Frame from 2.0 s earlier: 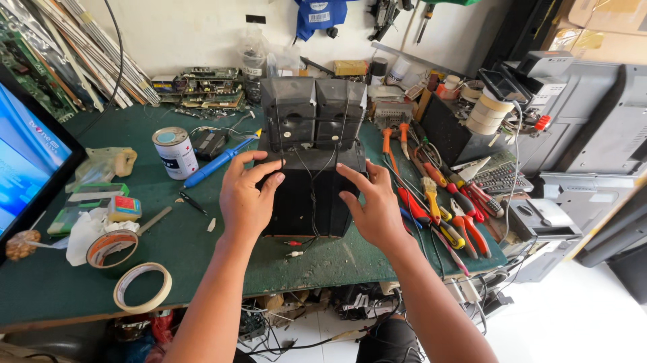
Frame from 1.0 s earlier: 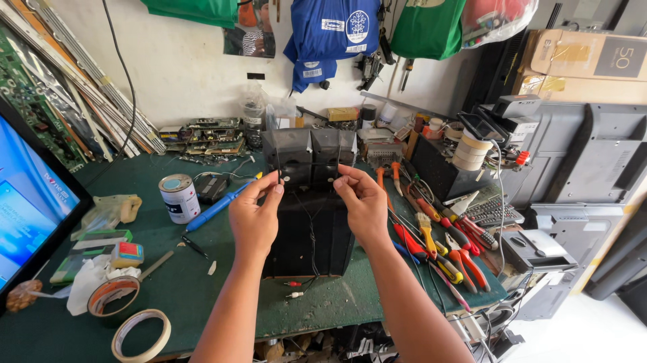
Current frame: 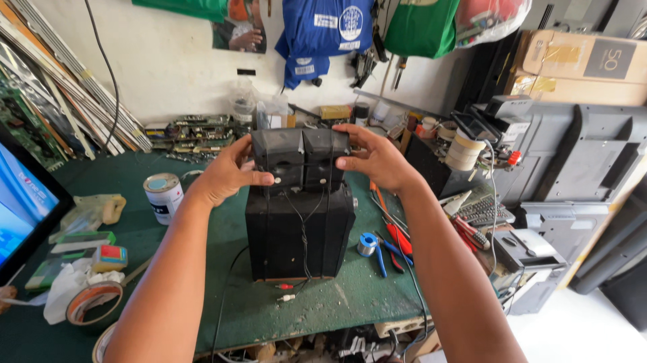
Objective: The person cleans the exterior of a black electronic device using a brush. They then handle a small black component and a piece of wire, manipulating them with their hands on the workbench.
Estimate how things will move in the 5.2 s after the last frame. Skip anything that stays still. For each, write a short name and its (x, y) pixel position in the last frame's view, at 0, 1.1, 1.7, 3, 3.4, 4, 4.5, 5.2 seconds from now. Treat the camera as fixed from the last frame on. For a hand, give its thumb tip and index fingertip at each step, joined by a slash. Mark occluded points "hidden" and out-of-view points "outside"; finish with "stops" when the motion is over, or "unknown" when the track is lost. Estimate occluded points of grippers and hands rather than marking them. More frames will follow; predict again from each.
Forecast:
black subwoofer and small speakers tied with cord: (300, 202) (299, 213) (298, 199) (309, 212) (304, 210) (299, 211) (303, 208) (305, 212)
left hand: (275, 183)/(270, 139) (243, 202)/(250, 199) (283, 245)/(264, 227) (313, 175)/(320, 141) (301, 159)/(313, 135) (291, 160)/(307, 139) (297, 162)/(313, 138) (299, 160)/(316, 139)
right hand: (337, 164)/(337, 124) (345, 240)/(345, 221) (330, 189)/(320, 192) (349, 156)/(347, 145) (339, 152)/(334, 142) (330, 151)/(324, 140) (339, 151)/(330, 145) (340, 150)/(331, 138)

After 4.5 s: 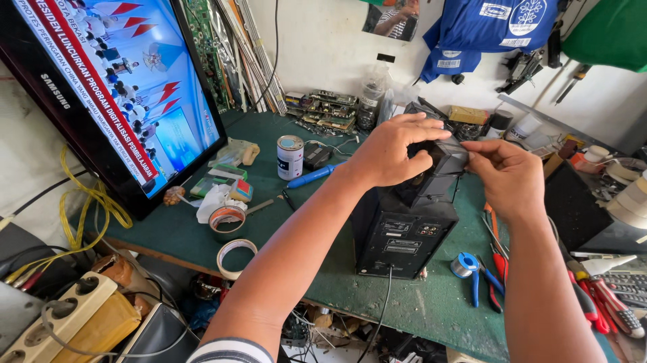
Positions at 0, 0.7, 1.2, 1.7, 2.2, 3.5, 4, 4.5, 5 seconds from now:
left hand: (423, 154)/(449, 135) (428, 153)/(453, 135) (399, 134)/(393, 97) (363, 161)/(364, 160) (377, 188)/(384, 178) (375, 193)/(379, 181) (376, 196)/(381, 185) (389, 205)/(389, 190) (364, 254)/(364, 245)
right hand: (472, 154)/(464, 146) (473, 154)/(467, 140) (487, 193)/(512, 173) (423, 239)/(469, 216) (448, 218)/(492, 191) (450, 221)/(458, 208) (451, 216)/(460, 202) (461, 224)/(467, 204) (435, 278)/(442, 270)

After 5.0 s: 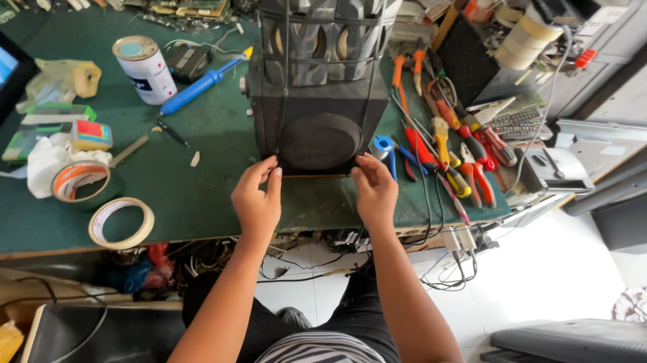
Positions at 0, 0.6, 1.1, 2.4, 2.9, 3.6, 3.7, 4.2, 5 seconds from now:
black subwoofer and small speakers tied with cord: (318, 96) (318, 93) (317, 90) (321, 92) (322, 94) (321, 93) (320, 96) (322, 98) (330, 115)
left hand: (277, 169)/(273, 159) (285, 166)/(281, 161) (284, 167)/(279, 163) (295, 172)/(282, 162) (291, 171)/(281, 165) (291, 171)/(284, 165) (287, 170)/(280, 163) (263, 177)/(256, 167) (285, 172)/(254, 155)
right hand: (356, 170)/(361, 161) (351, 167)/(356, 162) (352, 167)/(356, 161) (354, 171)/(359, 159) (349, 177)/(354, 171) (347, 180)/(351, 170) (350, 180)/(355, 171) (353, 191)/(355, 181) (363, 197)/(369, 192)

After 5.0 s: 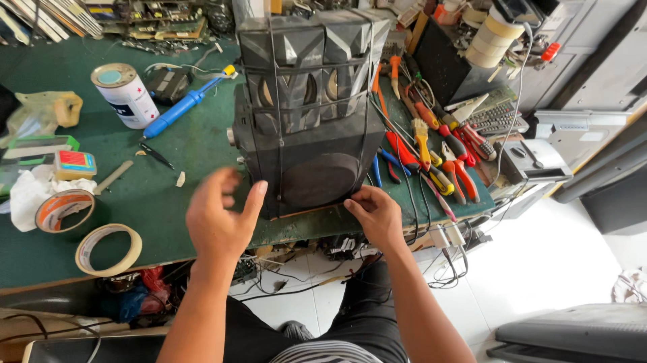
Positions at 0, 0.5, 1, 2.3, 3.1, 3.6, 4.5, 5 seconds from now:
black subwoofer and small speakers tied with cord: (308, 126) (305, 114) (299, 84) (300, 79) (297, 82) (299, 84) (304, 95) (301, 85)
left hand: (266, 185)/(235, 170) (258, 118)/(248, 106) (281, 57)/(244, 41) (290, 60)/(245, 37) (293, 68)/(243, 39) (296, 70)/(243, 41) (301, 71)/(245, 43) (296, 70)/(245, 42)
right hand: (348, 202)/(354, 197) (348, 187)/(351, 194) (342, 176)/(350, 173) (353, 166)/(353, 164) (344, 163)/(347, 162) (352, 163)/(354, 153) (351, 160)/(348, 164) (348, 171)/(353, 164)

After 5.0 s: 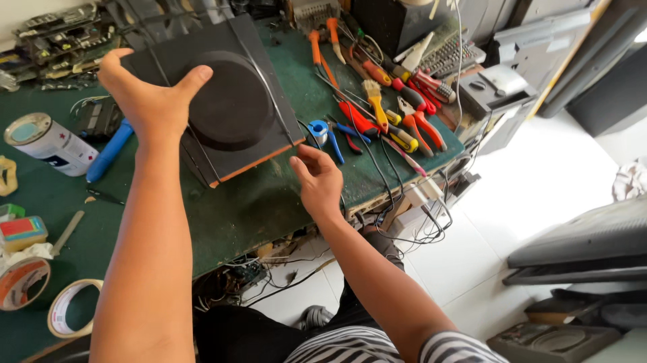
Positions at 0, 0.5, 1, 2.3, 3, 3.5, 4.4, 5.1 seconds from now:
left hand: (200, 68)/(129, 54) (198, 68)/(127, 56) (198, 70)/(125, 58) (196, 67)/(121, 57) (190, 65)/(123, 58) (190, 66)/(124, 60) (195, 70)/(118, 59) (186, 76)/(118, 62)
right hand: (295, 159)/(300, 148) (292, 146)/(294, 144) (301, 145)/(299, 140) (284, 143)/(290, 139) (280, 143)/(292, 139) (275, 142)/(288, 137) (269, 146)/(290, 134) (291, 118)/(289, 101)

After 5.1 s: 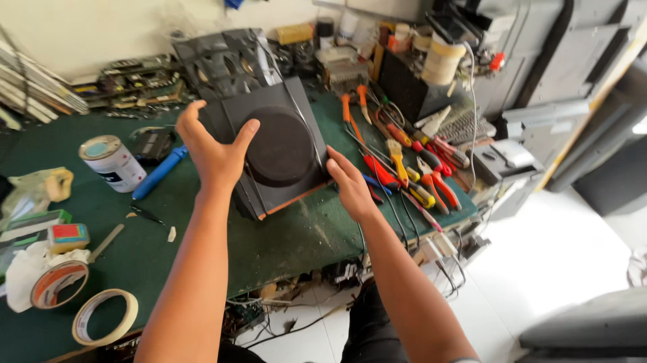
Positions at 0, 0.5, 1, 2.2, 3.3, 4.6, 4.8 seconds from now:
black subwoofer and small speakers tied with cord: (261, 126) (287, 177) (284, 192) (284, 199) (278, 206) (269, 196) (269, 196)
left hand: (252, 120)/(202, 104) (235, 122)/(220, 134) (236, 131)/(226, 146) (290, 259)/(220, 230) (324, 269)/(307, 253) (320, 235)/(318, 228) (318, 235)/(319, 226)
right hand: (329, 163)/(327, 148) (354, 185)/(351, 165) (348, 203)/(346, 185) (339, 272)/(339, 265) (349, 233)/(342, 225) (323, 228)/(319, 221) (322, 226)/(318, 219)

